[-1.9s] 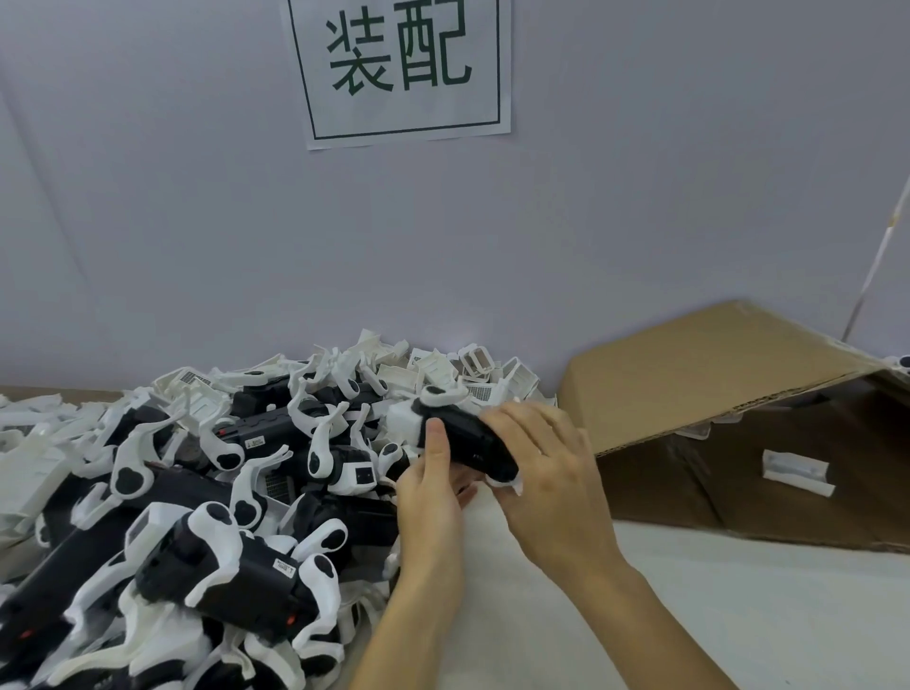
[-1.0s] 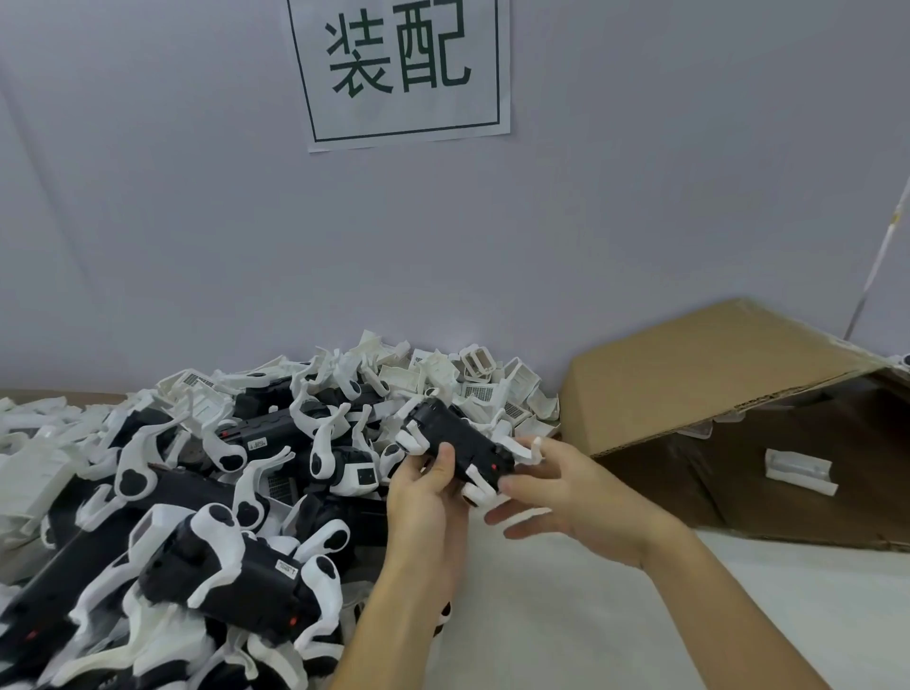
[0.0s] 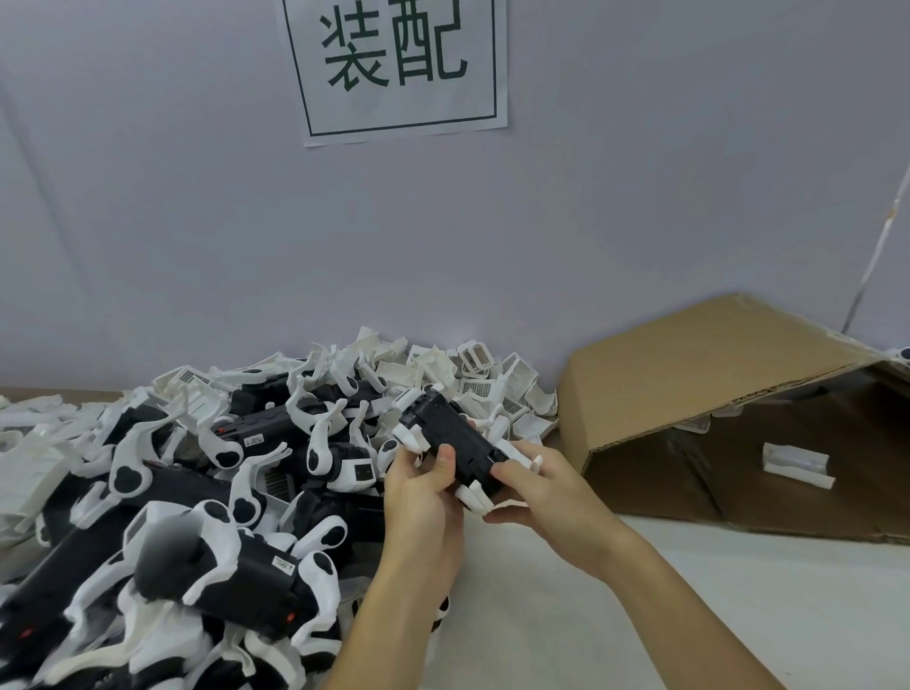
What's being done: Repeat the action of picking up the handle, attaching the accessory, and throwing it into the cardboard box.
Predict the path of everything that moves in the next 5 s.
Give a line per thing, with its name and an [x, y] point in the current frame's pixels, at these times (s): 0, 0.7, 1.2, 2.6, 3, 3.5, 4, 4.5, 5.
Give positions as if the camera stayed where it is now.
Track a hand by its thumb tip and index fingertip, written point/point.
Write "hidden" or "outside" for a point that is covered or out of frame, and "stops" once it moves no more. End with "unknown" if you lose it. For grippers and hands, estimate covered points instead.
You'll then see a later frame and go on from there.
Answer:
black robot dog body with white legs: [458, 444] [460, 443] [477, 406] [451, 455] [451, 455] [453, 456] [458, 457] [472, 461] [474, 454]
white grille cover: hidden hidden hidden hidden [520, 431] [542, 427] [532, 411] [502, 443] [486, 448]
left hand: [448, 450]/[452, 431] [451, 453]/[456, 435] [453, 422]/[476, 443] [448, 440]/[462, 432] [447, 438]/[463, 433] [446, 438]/[461, 429] [451, 440]/[461, 431] [471, 440]/[483, 431] [467, 434]/[494, 431]
right hand: [489, 468]/[466, 465] [491, 472]/[467, 468] [503, 439]/[505, 402] [509, 470]/[511, 467] [514, 438]/[512, 430] [509, 428]/[509, 416] [510, 431]/[506, 390] [494, 439]/[470, 419] [465, 483]/[477, 369]

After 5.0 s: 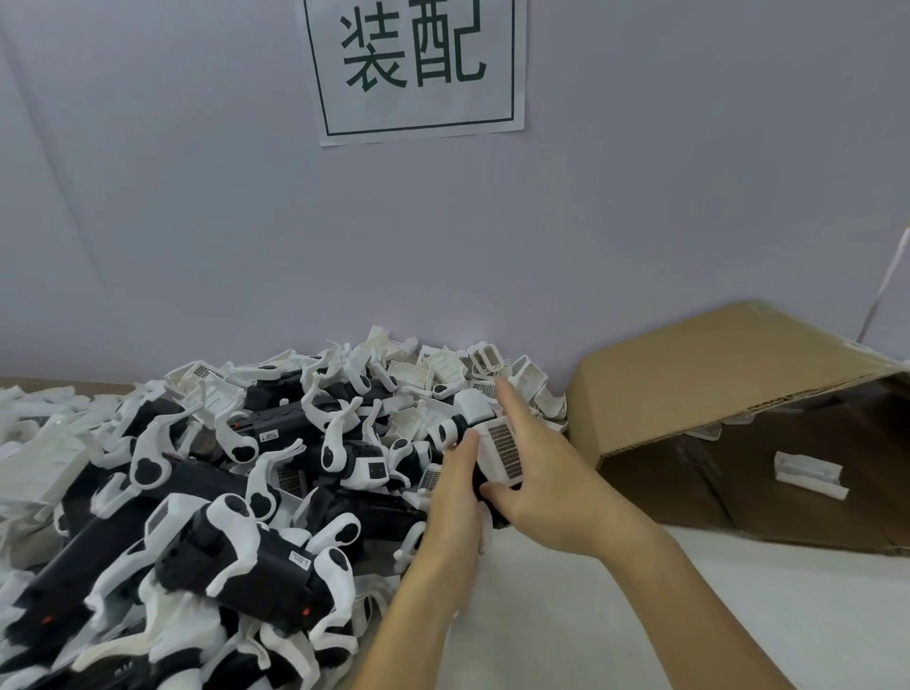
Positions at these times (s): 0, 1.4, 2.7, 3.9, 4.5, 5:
black robot dog body with white legs: [486, 455] [493, 460] [502, 457] [545, 390] [522, 420] [505, 429]
white grille cover: [499, 450] [494, 456] [500, 447] [548, 378] [528, 409] [505, 425]
left hand: [479, 435]/[506, 433] [473, 422]/[503, 433] [502, 458]/[510, 435] [464, 433]/[481, 436] [477, 419]/[467, 392] [448, 418]/[457, 419]
right hand: [477, 484]/[490, 370] [494, 416]/[468, 457] [505, 447]/[484, 447] [561, 400]/[553, 412] [556, 425]/[536, 425] [528, 463]/[526, 405]

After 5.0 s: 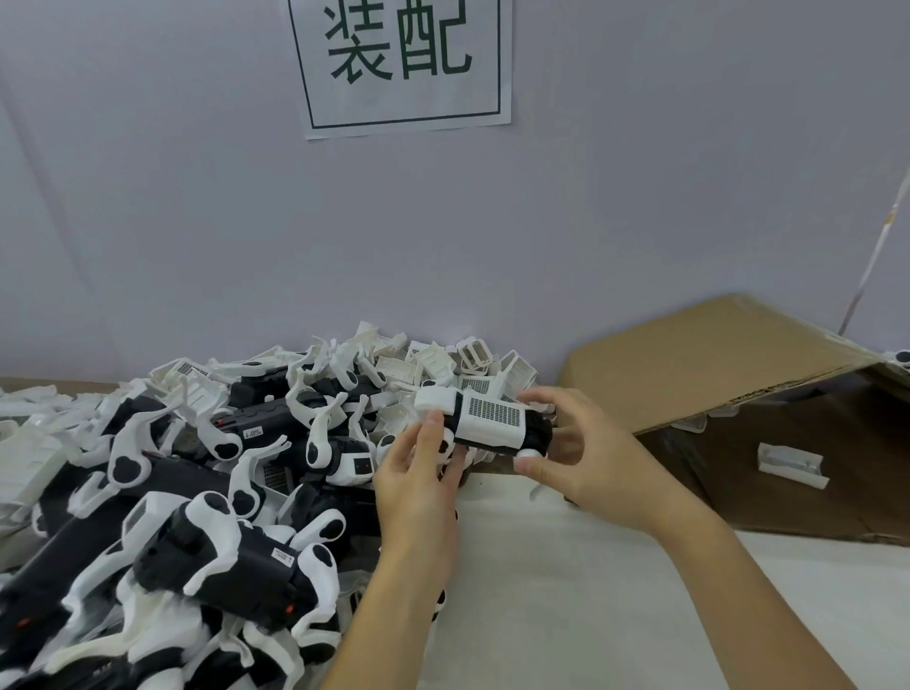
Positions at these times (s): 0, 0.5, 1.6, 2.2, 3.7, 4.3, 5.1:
black robot dog body with white legs: [492, 424] [508, 409] hidden hidden hidden hidden hidden
white grille cover: [492, 420] [517, 401] hidden hidden hidden hidden hidden
black robot dog body with white legs: hidden hidden hidden hidden [470, 439] [469, 443] [488, 432]
left hand: [434, 413]/[444, 414] [411, 420]/[428, 410] [451, 454]/[471, 442] [447, 461]/[468, 454] [465, 421]/[478, 425] [460, 429]/[477, 431] [508, 468]/[526, 437]
right hand: [515, 457]/[512, 399] [508, 439]/[526, 461] [499, 472]/[486, 468] [466, 443]/[462, 444] [460, 492]/[500, 423] [455, 498]/[482, 441] [467, 435]/[500, 401]

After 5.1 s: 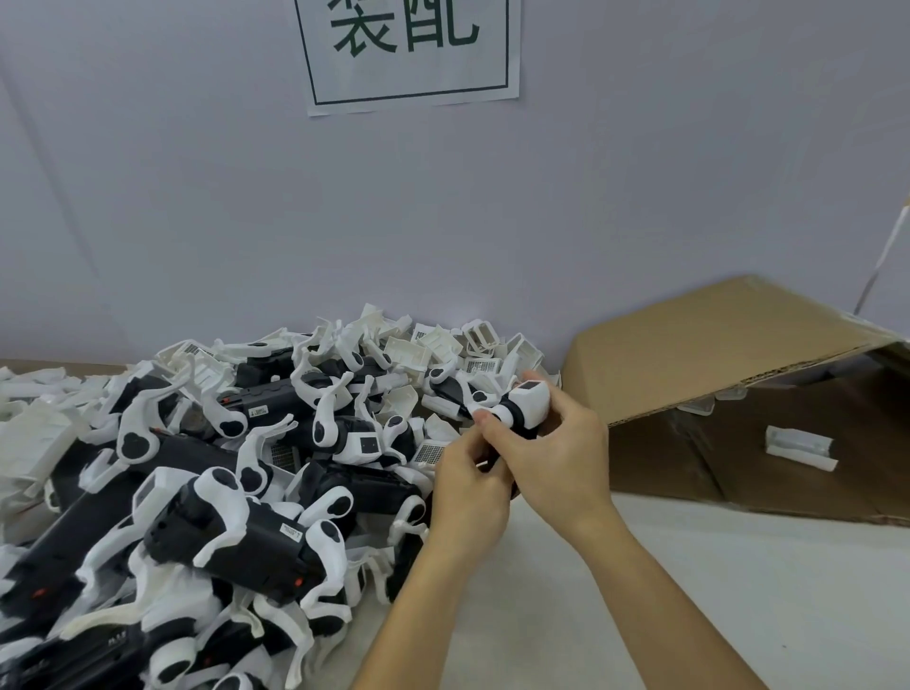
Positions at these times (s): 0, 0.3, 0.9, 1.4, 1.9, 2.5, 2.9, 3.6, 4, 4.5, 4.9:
black robot dog body with white legs: [495, 413] [495, 426] [465, 438] [475, 423] [483, 430] [484, 431] [485, 432] [505, 406] [492, 408] [447, 415] [446, 417]
left hand: [515, 448]/[533, 417] [495, 427]/[488, 413] [471, 404]/[476, 406] [448, 409]/[476, 409] [453, 415]/[479, 422] [455, 418]/[479, 424] [456, 418]/[481, 420] [473, 399]/[507, 413] [496, 402]/[514, 436] [428, 409]/[467, 411] [429, 411]/[464, 414]
right hand: [474, 414]/[507, 381] [497, 400]/[517, 359] [510, 480]/[492, 462] [486, 465]/[472, 452] [495, 482]/[478, 462] [489, 472]/[480, 464] [495, 481]/[484, 470] [504, 463]/[525, 427] [518, 454]/[510, 434] [549, 452]/[536, 420] [535, 471]/[541, 474]

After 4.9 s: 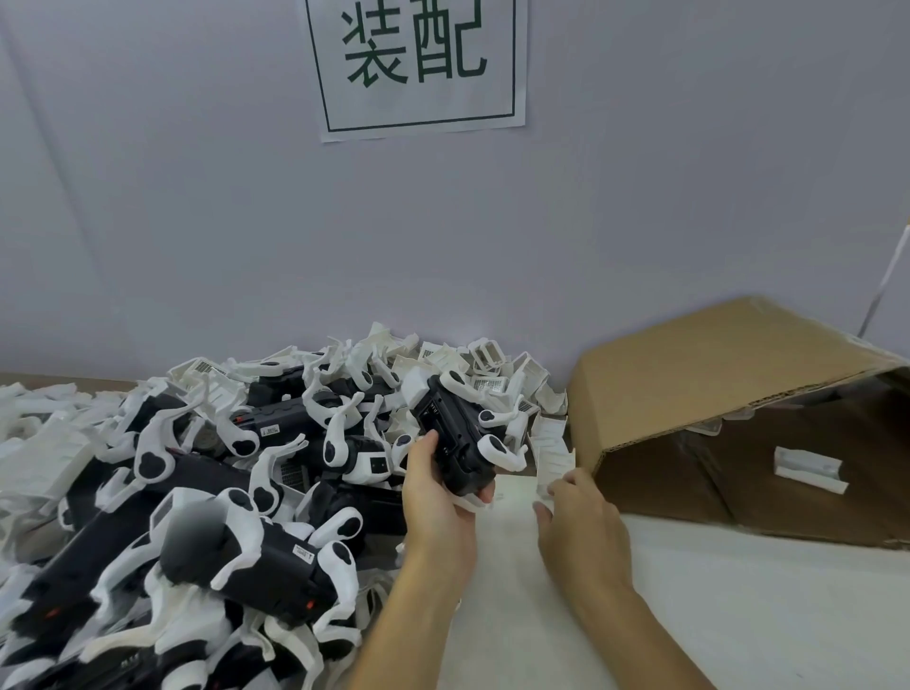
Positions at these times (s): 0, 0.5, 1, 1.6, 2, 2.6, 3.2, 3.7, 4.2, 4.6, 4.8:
black robot dog body with white legs: [455, 437] [462, 434] [467, 435] [471, 435] [477, 432] [497, 428] [498, 434] [510, 456] [508, 458] [511, 456] [515, 454]
white grille cover: [557, 474] [552, 451] [539, 462] [528, 524] [540, 503] [512, 440] [505, 437] [511, 458] [510, 460] [511, 456] [513, 450]
left hand: [438, 431]/[473, 434] [446, 429]/[487, 439] [457, 430]/[485, 438] [455, 432]/[482, 434] [467, 430]/[493, 427] [477, 422]/[511, 418] [484, 416]/[507, 413] [493, 424]/[521, 424] [486, 424]/[519, 432] [489, 428]/[525, 437] [499, 434]/[524, 428]
right hand: [542, 492]/[549, 495] [564, 453]/[547, 459] [554, 446]/[541, 437] [550, 495]/[557, 515] [513, 502]/[531, 504] [490, 445]/[511, 404] [483, 433]/[507, 398] [506, 418]/[487, 458] [509, 417]/[481, 434] [510, 427]/[486, 435] [514, 435]/[488, 436]

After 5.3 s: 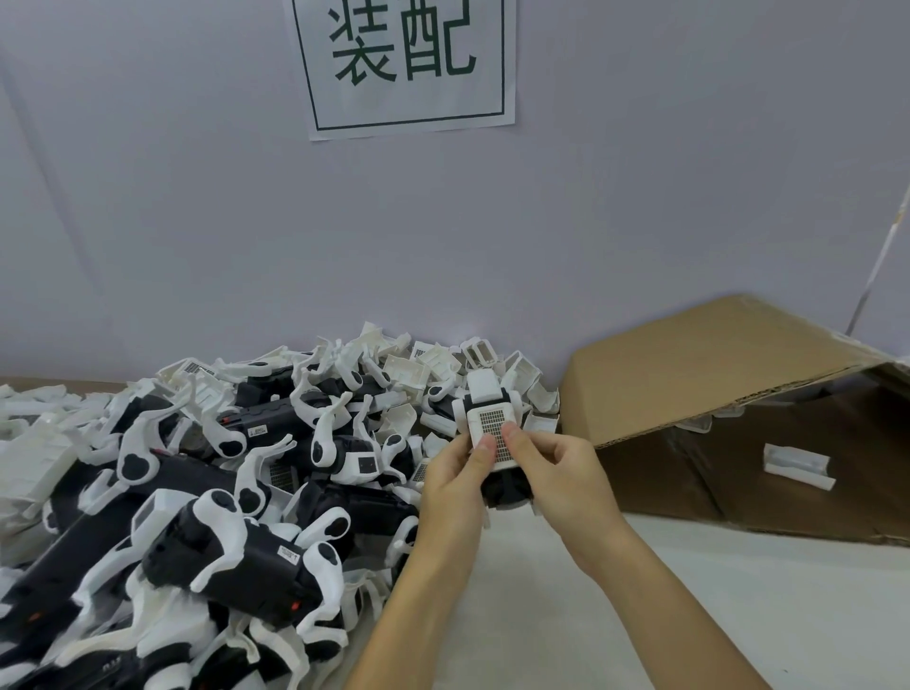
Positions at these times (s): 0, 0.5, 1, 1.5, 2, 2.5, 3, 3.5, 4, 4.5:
black robot dog body with white legs: [495, 441] [488, 427] [516, 419] [785, 232] [896, 341] stops
white grille cover: [493, 434] [490, 426] [524, 411] [691, 382] [905, 345] stops
black robot dog body with white legs: [446, 408] [446, 408] [446, 408] [446, 408] [446, 408] [446, 408] [475, 381] [479, 426] [520, 450] [517, 451]
left hand: [489, 437]/[513, 428] [490, 425]/[478, 415] [438, 429]/[468, 416] [437, 446]/[465, 432] [454, 463]/[473, 445] [454, 464]/[476, 444] [480, 456]/[502, 447] [484, 434]/[490, 425] [520, 450]/[518, 444] [513, 451]/[520, 441]
right hand: [502, 421]/[481, 433] [493, 429]/[507, 445] [523, 426]/[519, 431] [672, 314]/[621, 319] [495, 446]/[499, 431] [477, 425]/[483, 414] [530, 367]/[521, 369] [529, 467]/[520, 453] [488, 491]/[509, 440] [487, 488]/[496, 461]

